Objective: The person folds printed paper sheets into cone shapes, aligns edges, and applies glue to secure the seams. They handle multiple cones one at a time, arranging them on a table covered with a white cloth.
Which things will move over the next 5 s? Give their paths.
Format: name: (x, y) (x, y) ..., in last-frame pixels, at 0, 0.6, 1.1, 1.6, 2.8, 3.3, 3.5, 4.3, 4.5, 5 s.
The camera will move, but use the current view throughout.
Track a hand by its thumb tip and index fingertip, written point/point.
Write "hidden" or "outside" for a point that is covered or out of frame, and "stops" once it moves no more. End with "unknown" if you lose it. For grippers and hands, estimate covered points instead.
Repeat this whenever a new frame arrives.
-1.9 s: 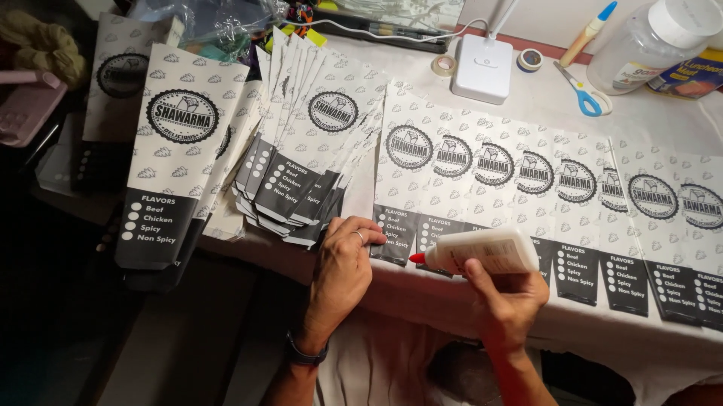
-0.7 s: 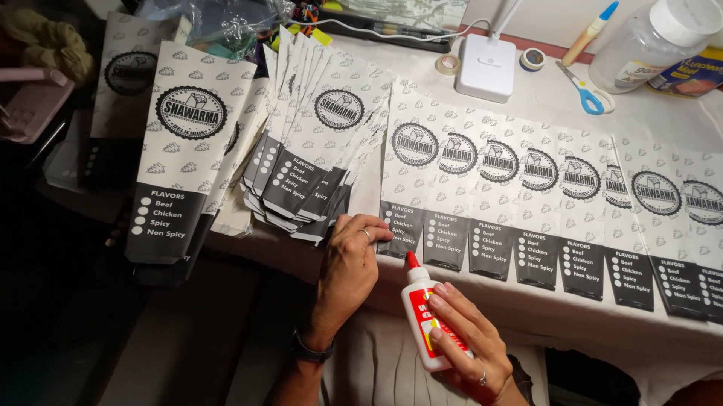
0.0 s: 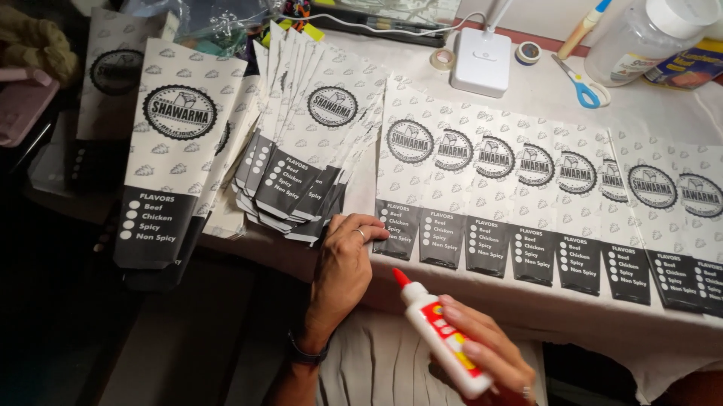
white glue bottle with red tip: (445, 341) (687, 344) (654, 175) (557, 78) (548, 79) stops
left hand: (358, 239)/(386, 236) (432, 260)/(455, 257) (450, 267)/(470, 263) (363, 262)/(380, 257) (518, 302)/(565, 301) outside outside outside outside outside
right hand: (451, 374)/(466, 346) outside/(718, 327) (694, 164)/(680, 154) (565, 60)/(593, 65) (619, 133)/(597, 107) outside outside outside outside outside

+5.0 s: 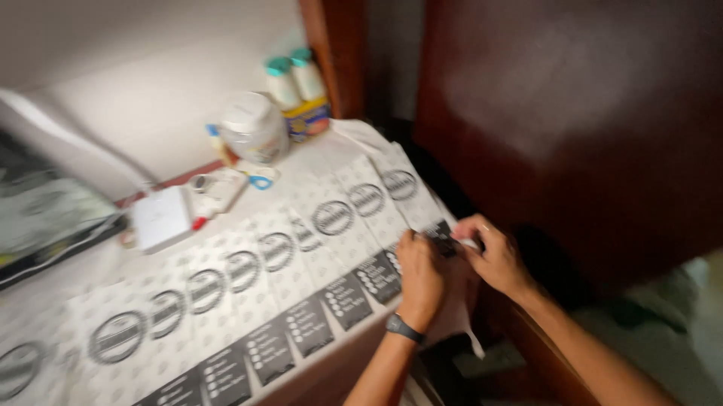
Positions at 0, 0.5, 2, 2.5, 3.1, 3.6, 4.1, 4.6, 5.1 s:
left hand: (437, 260)/(433, 247) (449, 253)/(439, 255) (408, 291)/(411, 284) (388, 299)/(405, 298) (392, 293)/(402, 285) (393, 309)/(401, 296) (371, 314)/(369, 303) (372, 313)/(368, 296) (383, 304)/(381, 294)
right hand: (460, 247)/(461, 238) (461, 244)/(459, 237) (433, 283)/(427, 276) (430, 272)/(431, 276) (425, 266)/(424, 265) (425, 268)/(414, 263) (390, 308)/(378, 295) (389, 302)/(378, 285) (400, 303)/(384, 281)

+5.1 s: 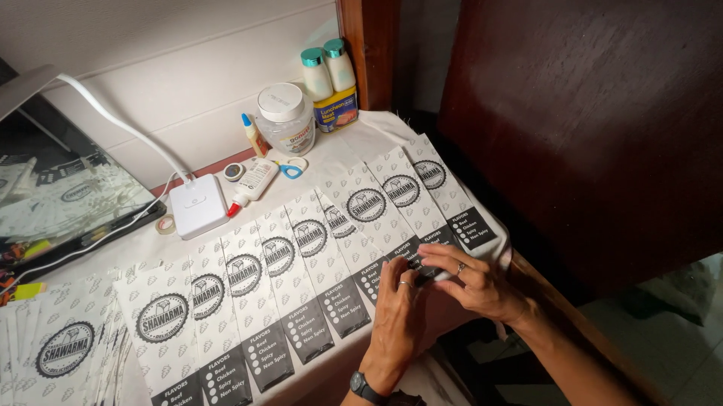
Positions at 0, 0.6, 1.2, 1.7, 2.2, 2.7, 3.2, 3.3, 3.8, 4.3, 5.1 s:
left hand: (420, 284)/(419, 274) (399, 297)/(418, 280) (399, 292)/(411, 274) (397, 288)/(411, 277) (392, 296)/(409, 276) (400, 294)/(413, 286) (417, 288)/(410, 290) (418, 290)/(409, 291) (419, 289)/(410, 287) (400, 310)/(411, 287) (376, 312)/(377, 309)
right hand: (434, 283)/(420, 261) (433, 283)/(419, 265) (431, 284)/(415, 264) (436, 272)/(437, 266) (434, 275)/(432, 268) (434, 279)/(435, 273) (435, 275)/(443, 274) (433, 274)/(443, 271) (424, 270)/(423, 263) (435, 267)/(420, 259) (401, 303)/(393, 293)

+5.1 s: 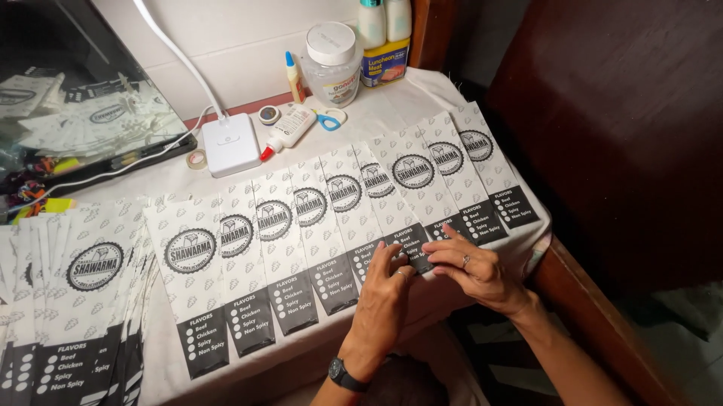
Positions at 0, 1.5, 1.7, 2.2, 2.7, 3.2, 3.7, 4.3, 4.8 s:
left hand: (408, 275)/(409, 272) (419, 262)/(404, 264) (396, 277)/(403, 268) (365, 295)/(364, 281) (357, 299)/(366, 298) (364, 291)/(364, 290) (378, 281)/(367, 279) (325, 315)/(323, 296) (311, 324)/(324, 314)
right hand: (433, 269)/(427, 258) (429, 250)/(424, 247) (429, 251)/(419, 246) (392, 289)/(379, 275) (396, 291)/(391, 285) (385, 278)/(397, 278) (388, 275)/(386, 270) (357, 307)/(344, 290) (356, 312)/(347, 304)

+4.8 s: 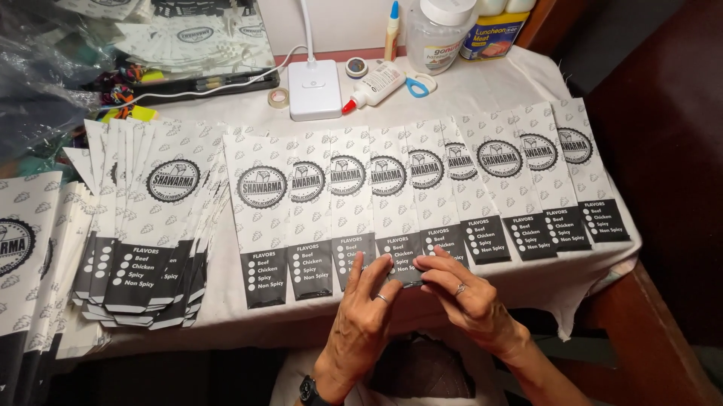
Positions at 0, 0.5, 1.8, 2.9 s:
left hand: (380, 288)/(396, 282) (387, 287)/(396, 284) (394, 282)/(394, 283) (391, 276)/(390, 269)
right hand: (427, 288)/(422, 278) (425, 291)/(428, 287) (424, 283)/(420, 279) (423, 268)/(420, 258)

